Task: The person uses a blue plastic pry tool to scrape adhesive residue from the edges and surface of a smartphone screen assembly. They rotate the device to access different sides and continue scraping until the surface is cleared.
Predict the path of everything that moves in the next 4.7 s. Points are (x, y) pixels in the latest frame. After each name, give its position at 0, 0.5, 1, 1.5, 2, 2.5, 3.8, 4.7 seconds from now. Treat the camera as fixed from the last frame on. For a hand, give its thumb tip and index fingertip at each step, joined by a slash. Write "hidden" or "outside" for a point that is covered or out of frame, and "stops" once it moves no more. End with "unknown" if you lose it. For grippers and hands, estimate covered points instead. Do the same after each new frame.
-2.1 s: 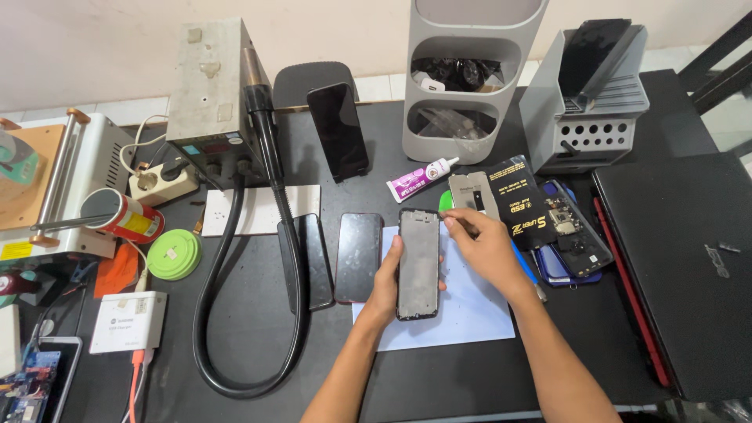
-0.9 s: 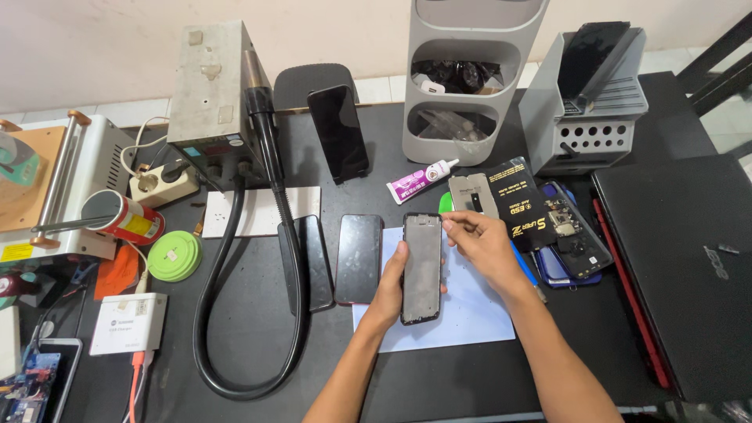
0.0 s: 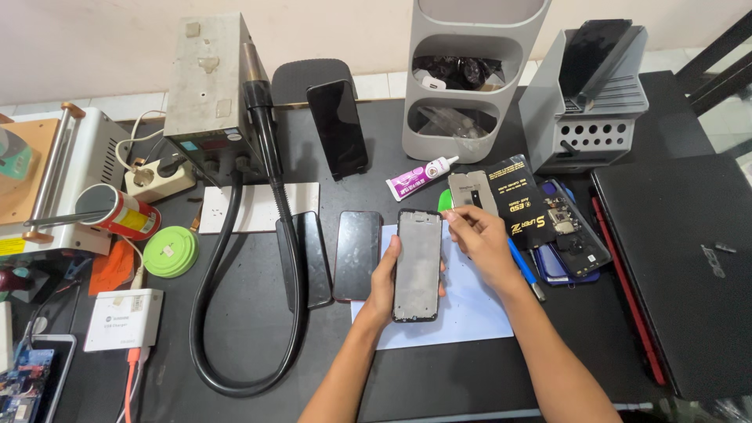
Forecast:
thin dark scraper with metal tip: (468, 220) (461, 230) (452, 221) (486, 211) (463, 223) (470, 217) hidden (471, 221)
left hand: (392, 235)/(438, 248) (403, 238)/(438, 267) (399, 235)/(439, 255) (395, 232)/(436, 246) (397, 233)/(438, 247) (402, 234)/(442, 243) (396, 231)/(437, 238) (416, 246)/(450, 261)
right hand: (450, 218)/(442, 218) (447, 221)/(449, 218) (449, 221)/(452, 219) (471, 203)/(471, 207) (441, 225)/(442, 222) (455, 214)/(453, 219) (497, 192)/(491, 199) (443, 224)/(448, 222)

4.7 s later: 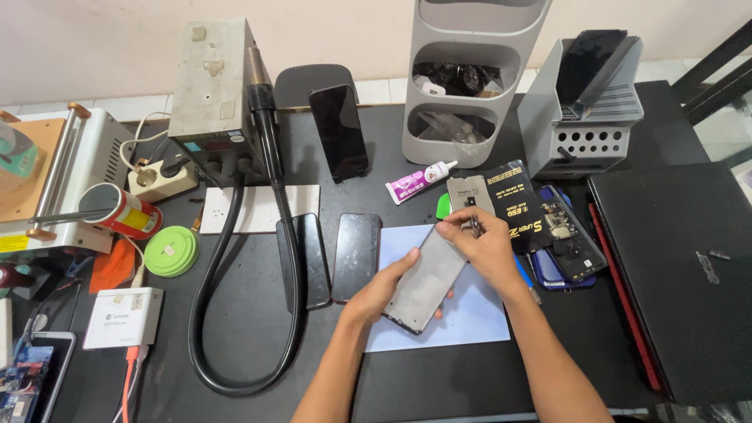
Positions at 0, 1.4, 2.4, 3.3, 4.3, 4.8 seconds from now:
thin dark scraper with metal tip: (470, 226) (431, 226) (434, 236) stops
left hand: (415, 249)/(449, 265) (399, 243)/(440, 251) (408, 245)/(439, 246) (409, 246)/(441, 248) (407, 250)/(440, 250) (405, 251)/(436, 253)
right hand: (442, 228)/(447, 226) (435, 235)/(432, 215) (426, 238)/(431, 234) (423, 239)/(430, 236) (423, 239)/(431, 240) (424, 239)/(433, 245)

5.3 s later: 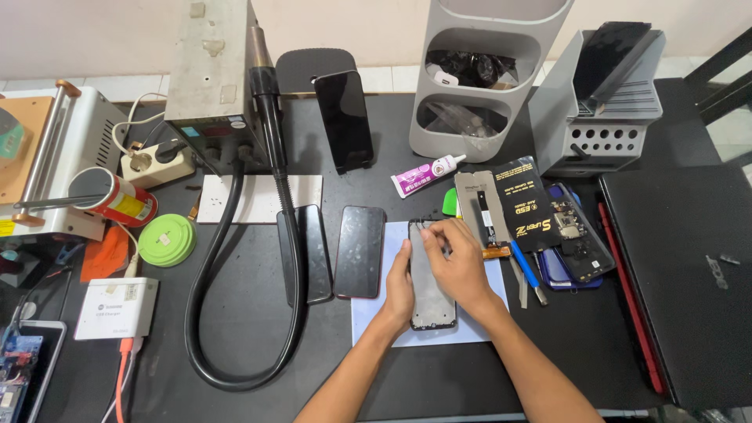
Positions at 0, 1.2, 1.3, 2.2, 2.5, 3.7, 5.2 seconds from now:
thin dark scraper with metal tip: (437, 234) (434, 235) (434, 235) (462, 229) (463, 228) (459, 227) hidden
left hand: (406, 244)/(438, 243) (403, 245)/(435, 244) (404, 245)/(436, 245) (420, 243)/(460, 267) (419, 242)/(460, 264) (415, 242)/(457, 263) (400, 244)/(433, 239)
right hand: (424, 233)/(430, 233) (421, 235)/(427, 233) (422, 234)/(428, 232) (438, 228)/(448, 221) (442, 228)/(446, 225) (442, 229)/(441, 220) (423, 234)/(424, 229)

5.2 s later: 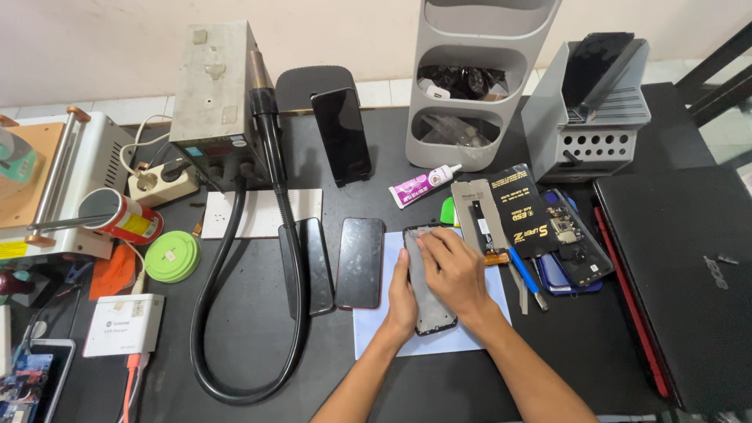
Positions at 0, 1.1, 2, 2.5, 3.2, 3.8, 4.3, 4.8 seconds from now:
left hand: (402, 254)/(435, 248) (403, 252)/(434, 248) (420, 249)/(462, 269) (422, 251)/(459, 272) stops
right hand: (423, 243)/(424, 238) (429, 239)/(432, 238) (440, 239)/(451, 228) stops

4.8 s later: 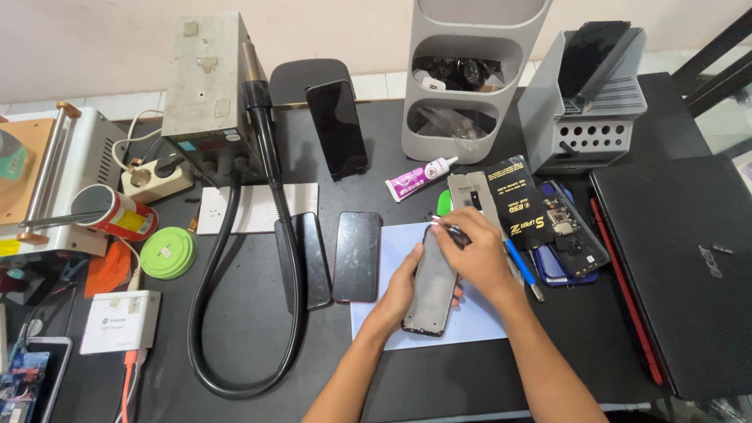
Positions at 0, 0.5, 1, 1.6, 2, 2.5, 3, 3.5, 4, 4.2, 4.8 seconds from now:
thin dark scraper with metal tip: (454, 231) (456, 232) (457, 236) (437, 228) (436, 233) (439, 237) (438, 235) (439, 238) (439, 239) (439, 238) (455, 235)
left hand: (419, 244)/(456, 268) (415, 244)/(454, 264) (420, 247)/(456, 269) (405, 242)/(446, 254) (405, 244)/(437, 244) (406, 247)/(434, 242) (405, 247)/(434, 242) (405, 248)/(435, 247) (405, 247)/(436, 248) (407, 246)/(436, 243) (406, 243)/(446, 253)
right hand: (437, 229)/(443, 220) (441, 229)/(445, 220) (441, 230)/(445, 222) (432, 236)/(434, 218) (425, 233)/(429, 225) (424, 232)/(430, 233) (424, 232)/(429, 234) (423, 231)/(432, 238) (423, 233)/(432, 239) (422, 232)/(431, 236) (436, 227)/(442, 227)

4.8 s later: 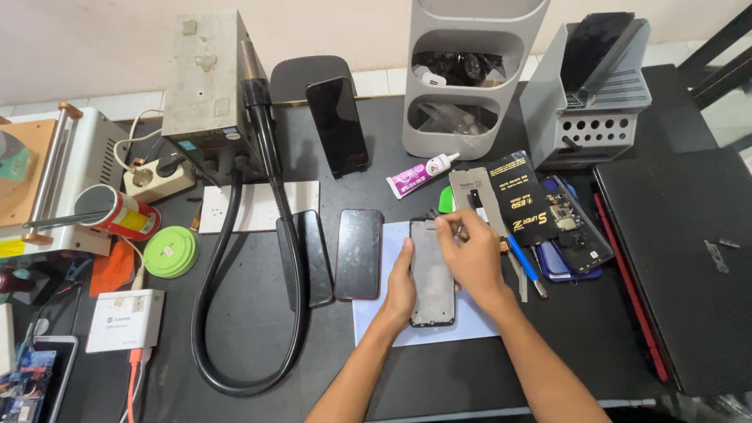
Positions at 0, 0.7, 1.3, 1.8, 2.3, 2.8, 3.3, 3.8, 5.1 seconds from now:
thin dark scraper with metal tip: (457, 231) (465, 223) (466, 222) (484, 213) (469, 221) (464, 229) (483, 213) (480, 212) (468, 224)
left hand: (408, 240)/(449, 249) (417, 238)/(459, 259) (420, 242)/(461, 260) (409, 237)/(454, 247) (413, 241)/(456, 256) (426, 245)/(462, 267) (415, 242)/(457, 253) (399, 241)/(443, 242) (405, 252)/(435, 235)
right hand: (438, 224)/(444, 224) (446, 226)/(448, 216) (447, 225)/(449, 220) (464, 214)/(465, 209) (447, 223)/(454, 215) (445, 229)/(446, 222) (463, 209)/(463, 220) (461, 211)/(459, 213) (450, 216)/(446, 216)

